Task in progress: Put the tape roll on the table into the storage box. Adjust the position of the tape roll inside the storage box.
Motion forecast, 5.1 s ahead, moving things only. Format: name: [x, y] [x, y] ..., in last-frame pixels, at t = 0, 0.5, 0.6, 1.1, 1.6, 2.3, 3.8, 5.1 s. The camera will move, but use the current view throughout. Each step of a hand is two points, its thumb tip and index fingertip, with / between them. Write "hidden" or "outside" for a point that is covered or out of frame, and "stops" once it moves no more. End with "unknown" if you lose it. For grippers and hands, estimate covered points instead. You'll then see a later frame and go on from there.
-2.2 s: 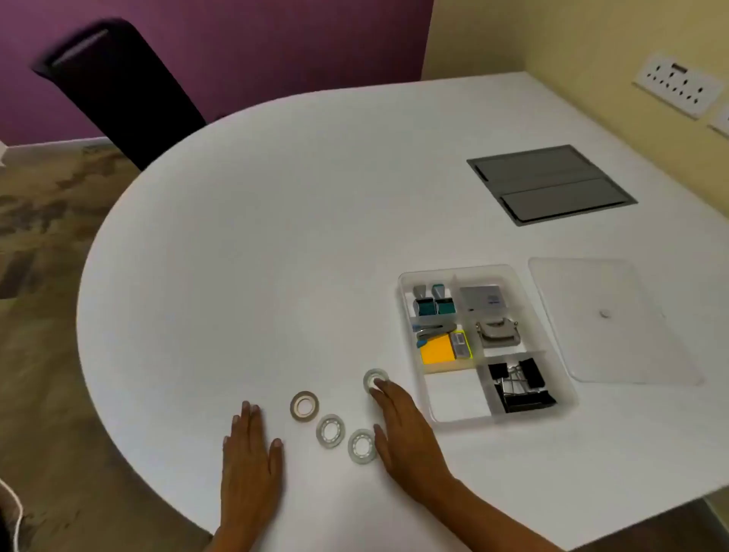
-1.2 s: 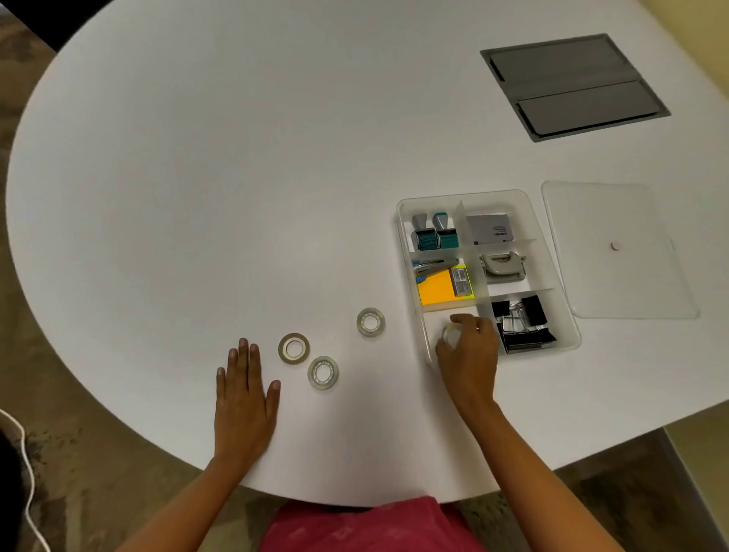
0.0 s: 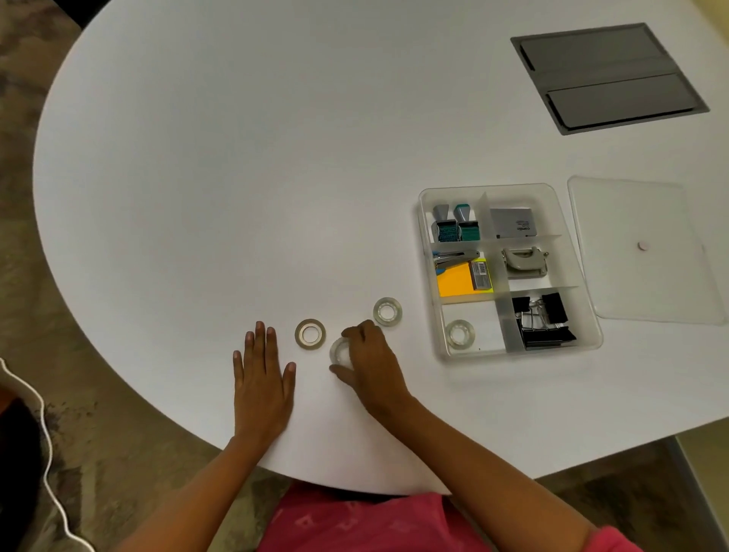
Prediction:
clear tape roll: [343, 353] [469, 328] [467, 328] [470, 333] stops
clear tape roll: [387, 311] [387, 311] [387, 311] [387, 312] [401, 297] [487, 333] [491, 338] [522, 342]
brownish tape roll: [310, 333] [310, 333] [310, 333] [310, 333] [310, 333] [310, 333] [409, 315] [469, 324]
left hand: [288, 364]/[265, 331] [288, 364]/[267, 332] [289, 364]/[266, 332] [288, 365]/[266, 332] [288, 365]/[266, 332] [288, 365]/[266, 332] [288, 365]/[266, 330] [445, 346]/[446, 325]
right hand: [333, 361]/[346, 328] [457, 336]/[478, 320] [457, 336]/[477, 320] [405, 326]/[397, 300] [402, 313]/[394, 281] [495, 341]/[499, 324] [401, 324]/[405, 293] [522, 331]/[512, 313]

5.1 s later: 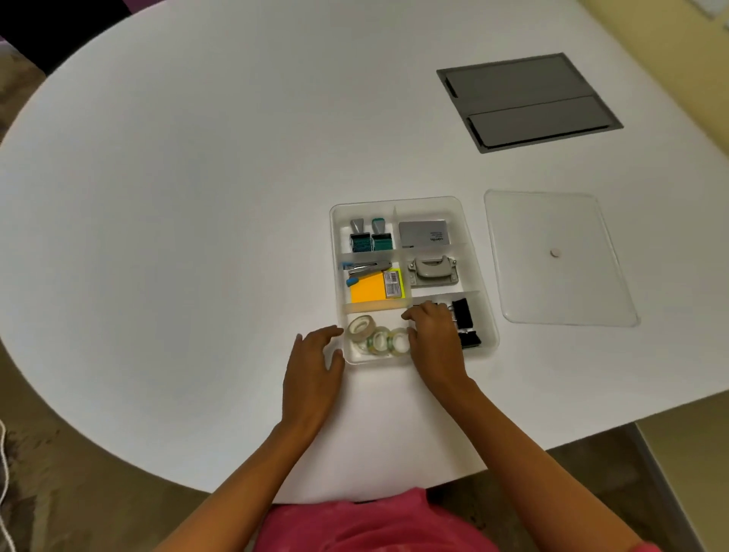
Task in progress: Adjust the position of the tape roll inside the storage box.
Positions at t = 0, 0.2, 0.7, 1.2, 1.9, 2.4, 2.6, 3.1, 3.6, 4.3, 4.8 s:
clear tape roll: [379, 340] [379, 340] [385, 338] [377, 340] [369, 338] [368, 338] [369, 341] [375, 336] [396, 320] stops
clear tape roll: [400, 341] [403, 342] [403, 334] [390, 321] [390, 317] [388, 316] hidden hidden hidden hidden hidden
left hand: [336, 349]/[340, 329] [350, 343]/[351, 324] [378, 338]/[379, 329] [372, 343]/[368, 340] [356, 342]/[357, 331] [344, 337]/[345, 331] [352, 329]/[348, 324] [352, 331]/[350, 316] [353, 337]/[349, 327] [350, 339]/[347, 331] [359, 337]/[353, 325]
right hand: [417, 333]/[408, 317] [408, 336]/[411, 318] [406, 314]/[409, 308] [406, 324]/[413, 324] [390, 341]/[401, 330] [385, 336]/[388, 324] [383, 355]/[376, 341] [392, 351]/[386, 338] [409, 339]/[410, 328] [399, 332]/[404, 322] [389, 341]/[386, 335]

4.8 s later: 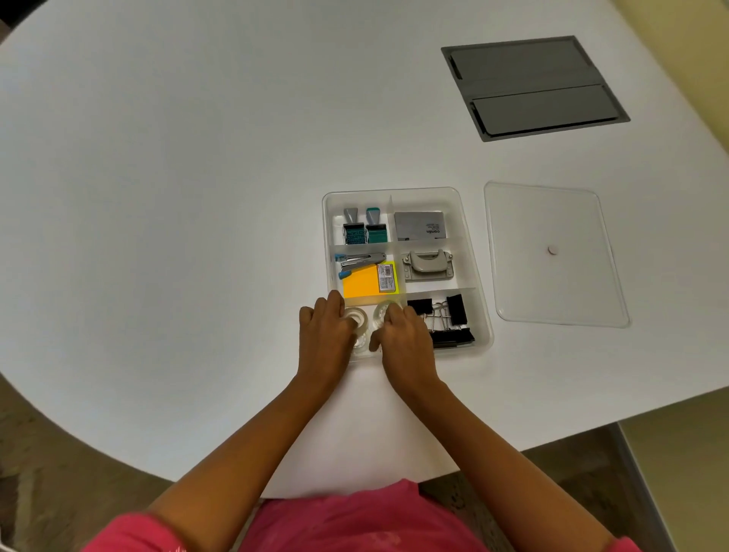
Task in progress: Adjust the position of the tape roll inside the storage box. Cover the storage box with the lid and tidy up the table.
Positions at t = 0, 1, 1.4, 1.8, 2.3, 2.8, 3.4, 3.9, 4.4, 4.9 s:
clear plastic lid with red dot: [552, 250] [552, 250] [552, 250] [552, 250] [552, 250] [552, 250] [557, 253] [511, 178] [449, 153] [413, 250]
left hand: [350, 333]/[344, 320] [351, 332]/[346, 323] [352, 328]/[344, 314] [332, 326]/[326, 326] [330, 323]/[327, 323] [326, 321]/[325, 325] [315, 324]/[314, 319] [342, 307]/[340, 299] [337, 286]/[335, 281] [325, 319]/[329, 315]
right hand: [380, 338]/[377, 332] [397, 352]/[391, 335] [392, 349]/[392, 335] [368, 336]/[361, 323] [392, 351]/[379, 339] [515, 319]/[505, 307] [514, 316]/[515, 313] [559, 284]/[553, 287] [547, 261]/[550, 283] [494, 324]/[491, 333]

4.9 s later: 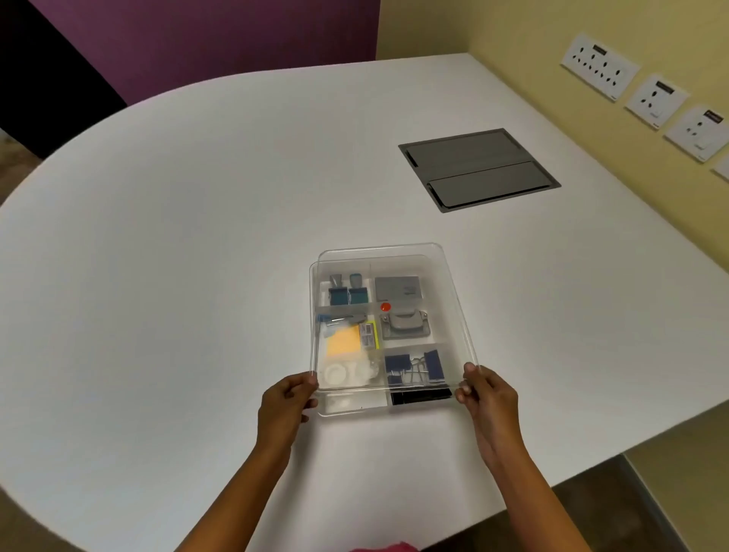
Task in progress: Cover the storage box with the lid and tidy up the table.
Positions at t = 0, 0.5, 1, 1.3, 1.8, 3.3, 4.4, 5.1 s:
clear plastic lid with red dot: [385, 307] [380, 322] [380, 323] [379, 324] [378, 323] [378, 328] [377, 330] [378, 323]
left hand: [312, 378]/[315, 376] [317, 395]/[314, 392] [318, 399]/[315, 394] [312, 398]/[306, 392] [311, 398]/[310, 398] [319, 258]/[315, 266] [326, 257]/[310, 253] [344, 323]/[319, 292]
right hand: [466, 367]/[463, 376] [462, 379]/[468, 388] [451, 377]/[466, 373] [452, 394]/[451, 393] [449, 397]/[448, 396] [421, 256]/[428, 267] [424, 257]/[429, 268] [409, 313]/[437, 290]

